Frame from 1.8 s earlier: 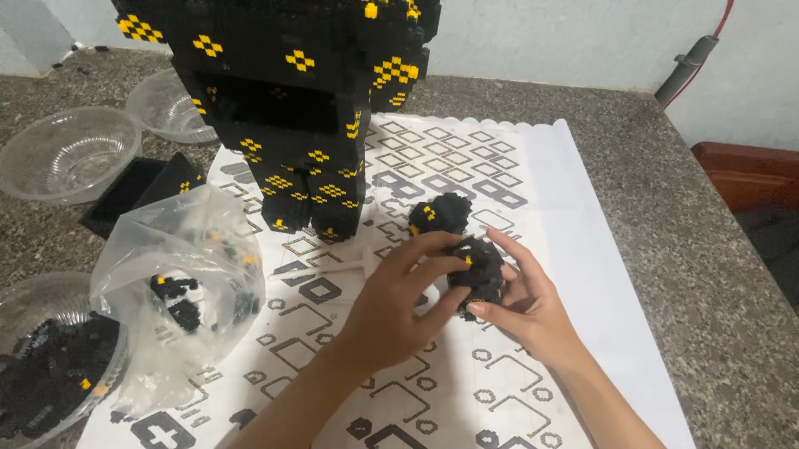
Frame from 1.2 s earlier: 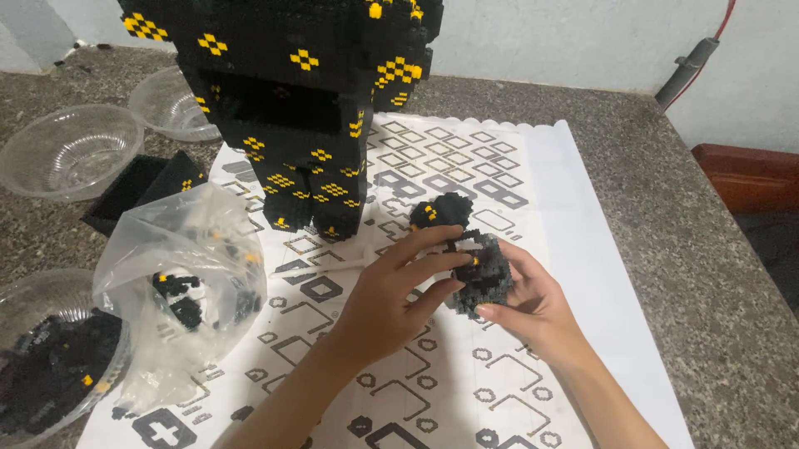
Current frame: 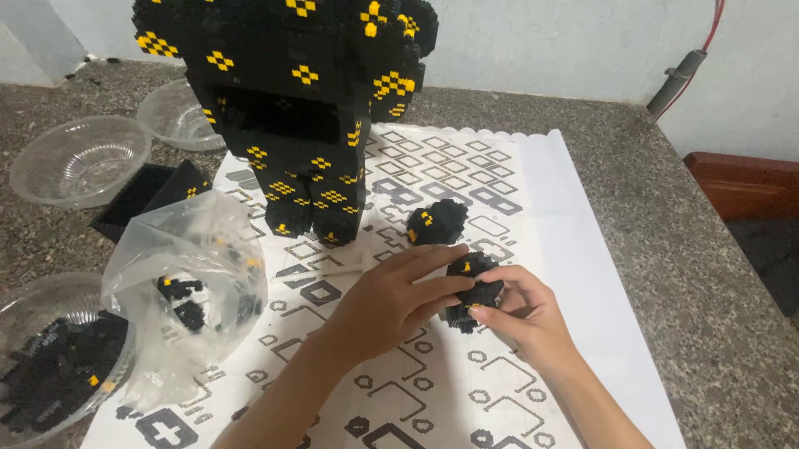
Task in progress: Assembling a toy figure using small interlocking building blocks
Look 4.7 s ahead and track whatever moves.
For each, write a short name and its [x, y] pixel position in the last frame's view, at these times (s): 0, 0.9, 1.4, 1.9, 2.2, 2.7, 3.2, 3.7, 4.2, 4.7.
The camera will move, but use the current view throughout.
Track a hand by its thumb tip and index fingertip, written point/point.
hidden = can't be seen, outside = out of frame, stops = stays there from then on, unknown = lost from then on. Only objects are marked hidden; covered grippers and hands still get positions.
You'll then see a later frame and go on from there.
black and yellow block arm piece: [473, 291] [469, 291] [470, 302] [481, 304] [485, 299] [498, 299] [515, 296] [518, 298] [512, 299] [509, 296]
small white plastic mallet: [370, 256] [360, 266] [485, 288] [503, 288] [489, 275] [492, 299] [539, 305] [532, 311] [520, 290] [516, 313]
left hand: [453, 298]/[472, 282] [316, 292]/[355, 289] [447, 294]/[488, 276] [461, 307]/[503, 269] [445, 310]/[474, 264] [458, 308]/[482, 286] [502, 308]/[516, 272] [495, 333]/[511, 284] [484, 324]/[500, 272] [485, 338]/[506, 340]
right hand: [476, 309]/[481, 283] [472, 305]/[477, 268] [470, 312]/[473, 278] [479, 313]/[482, 265] [489, 314]/[494, 266] [494, 296]/[483, 280] [490, 298]/[489, 275] [489, 312]/[497, 301] [479, 313]/[496, 289] [488, 312]/[493, 270]

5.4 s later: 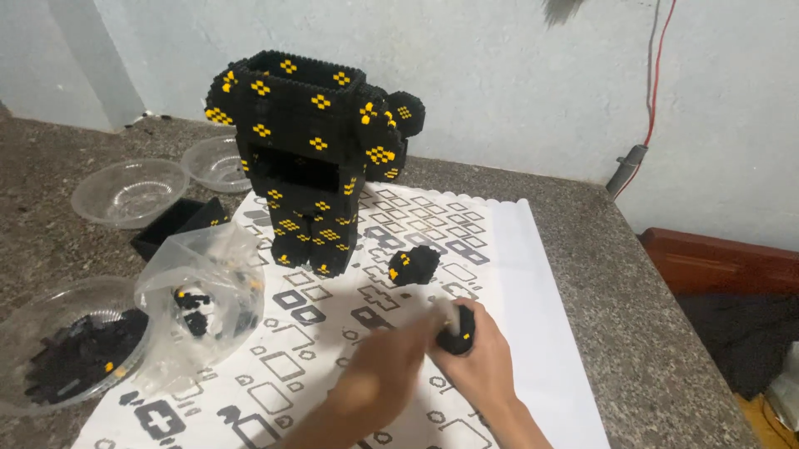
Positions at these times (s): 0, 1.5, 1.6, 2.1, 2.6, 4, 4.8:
black and yellow block arm piece: [457, 329] [452, 330] [456, 330] [452, 331] [453, 330] [428, 323] [436, 321]
small white plastic mallet: [443, 314] [415, 275] [436, 315] [419, 285] [434, 308] [386, 310] [386, 310]
left hand: [442, 305]/[433, 361] [402, 296]/[418, 282] [421, 331]/[445, 306] [402, 312]/[417, 289] [412, 345]/[445, 322] [401, 325]/[413, 294] [404, 339]/[420, 298]
right hand: [433, 349]/[450, 308] [427, 343]/[439, 308] [426, 343]/[442, 305] [424, 347]/[442, 305] [423, 347]/[468, 288] [409, 351]/[436, 284] [419, 353]/[453, 269]

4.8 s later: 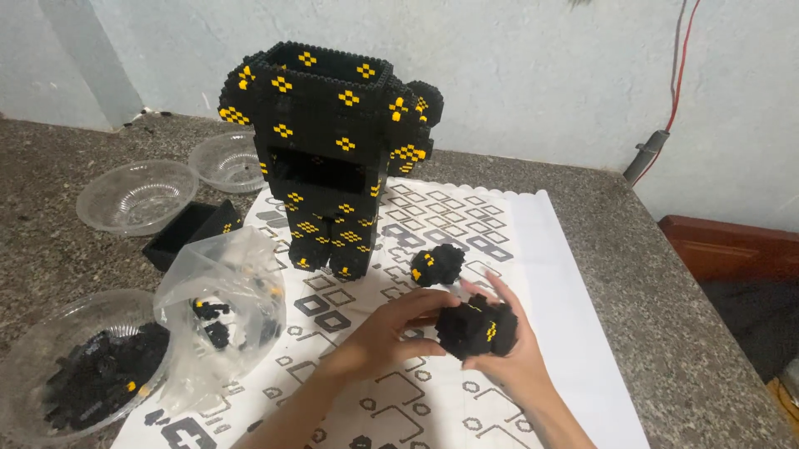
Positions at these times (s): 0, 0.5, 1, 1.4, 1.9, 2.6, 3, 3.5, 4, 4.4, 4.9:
black and yellow block arm piece: [476, 329] [483, 317] [484, 315] [487, 316] [485, 315] [493, 326] [495, 323] [495, 336] [494, 344] [483, 356] [454, 359]
small white plastic mallet: [422, 324] [422, 324] [441, 286] [445, 285] [428, 274] [439, 288] [430, 273] [416, 281] [414, 272] [440, 291] [447, 319]
left hand: [443, 349]/[457, 305] [411, 341]/[416, 300] [423, 294]/[426, 318] [424, 318]/[441, 290] [411, 307]/[425, 274] [423, 327]/[425, 340] [417, 311]/[424, 275] [406, 304]/[423, 292] [405, 305]/[417, 271] [449, 357]/[447, 310] [441, 371]/[452, 312]
right hand: [460, 364]/[487, 272] [472, 342]/[495, 285] [469, 334]/[487, 290] [472, 335]/[492, 293] [463, 338]/[497, 289] [477, 344]/[512, 317] [473, 338]/[511, 311] [492, 348]/[505, 339] [485, 358]/[494, 350] [483, 383]/[496, 371] [466, 372]/[443, 327]

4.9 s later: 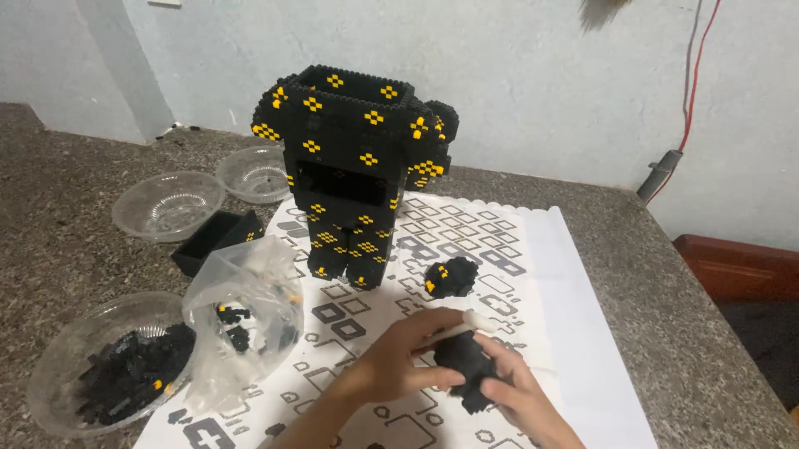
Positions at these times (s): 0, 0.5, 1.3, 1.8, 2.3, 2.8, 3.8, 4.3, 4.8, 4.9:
black and yellow block arm piece: [469, 368] [488, 342] [488, 343] [487, 347] [478, 346] [481, 349] [478, 364] [477, 367] [482, 372] [482, 375]
small white plastic mallet: [464, 327] [437, 280] [430, 277] [458, 310] [447, 314] [452, 325] [431, 297] [456, 331] [484, 353] [484, 355]
left hand: [457, 379]/[467, 321] [421, 302]/[432, 280] [421, 306]/[431, 278] [440, 332]/[452, 309] [466, 347]/[450, 328] [466, 352]/[450, 327] [464, 341]/[463, 322] [471, 371]/[474, 353] [473, 388]/[476, 368] [474, 386]/[477, 364]
right hand: [481, 382]/[457, 338] [488, 349]/[486, 316] [485, 350]/[486, 314] [482, 352]/[482, 317] [468, 357]/[479, 318] [465, 366]/[487, 318] [480, 370]/[465, 332] [480, 399]/[482, 336] [473, 387]/[466, 332] [474, 392]/[463, 339]

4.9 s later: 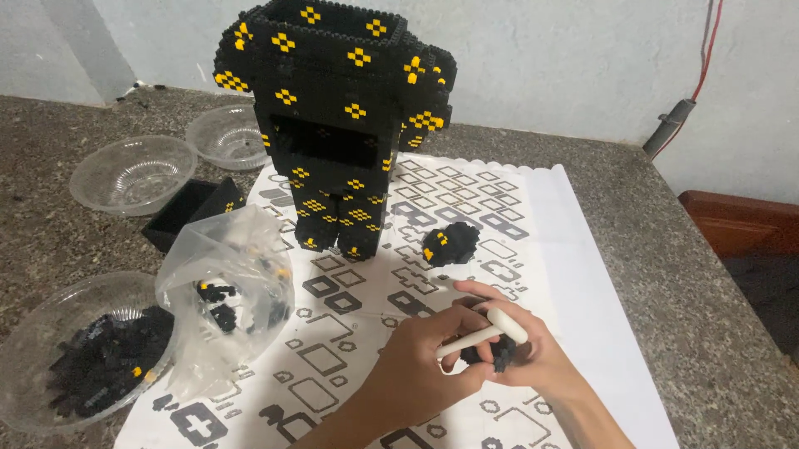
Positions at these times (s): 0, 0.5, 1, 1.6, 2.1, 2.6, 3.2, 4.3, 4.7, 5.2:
black and yellow block arm piece: [492, 350] [492, 352] [490, 350] [488, 343] [468, 332] [464, 326] [456, 307] [461, 312] stops
small white plastic mallet: [494, 329] [490, 332] [483, 328] [473, 313] [461, 284] [371, 316] stops
left hand: [484, 363]/[487, 340] [481, 367]/[481, 357] [476, 373]/[475, 353] [474, 365]/[472, 347] [461, 301]/[464, 301] [437, 296]/[440, 274] [470, 337]/[457, 280] [473, 340]/[460, 287] [475, 339]/[461, 288] [483, 342]/[465, 282]
right hand: [483, 369]/[470, 312] [488, 373]/[474, 353] [478, 383]/[464, 335] [477, 379]/[462, 297] [465, 336]/[459, 302] [480, 348]/[464, 295] [499, 304]/[483, 291] [492, 303]/[493, 289] [495, 304]/[499, 287] [501, 306]/[499, 285]

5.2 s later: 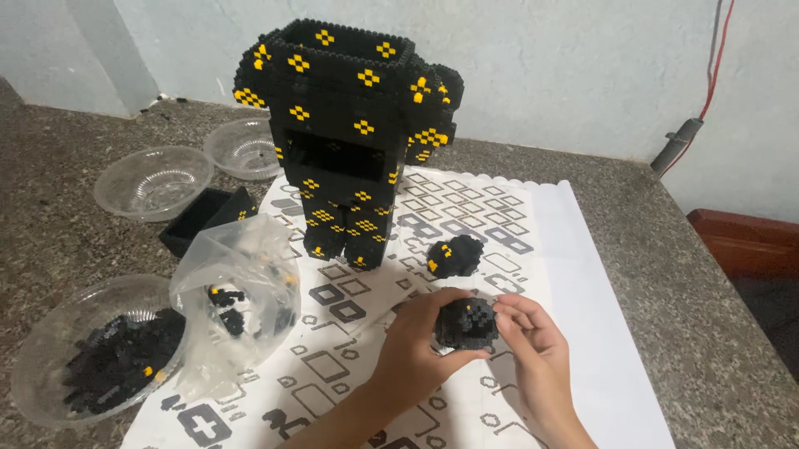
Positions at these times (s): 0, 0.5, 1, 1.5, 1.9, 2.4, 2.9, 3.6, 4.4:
black and yellow block arm piece: [467, 326] [472, 331] [449, 330] [447, 336] [456, 344] [479, 334] stops
left hand: [482, 355]/[465, 295] [485, 361]/[471, 303] [472, 326]/[454, 292] [454, 303]/[457, 294] [454, 301]/[458, 293] [474, 366]/[478, 307] [476, 373]/[484, 332] [475, 363]/[483, 327] [461, 351]/[475, 336]
right hand: [501, 320]/[500, 299] [513, 320]/[495, 306] [509, 305]/[456, 302] [471, 332]/[452, 309] [471, 329]/[454, 319] [493, 317]/[477, 296] [495, 324]/[479, 293] [497, 321]/[490, 299] [481, 329]/[483, 304]

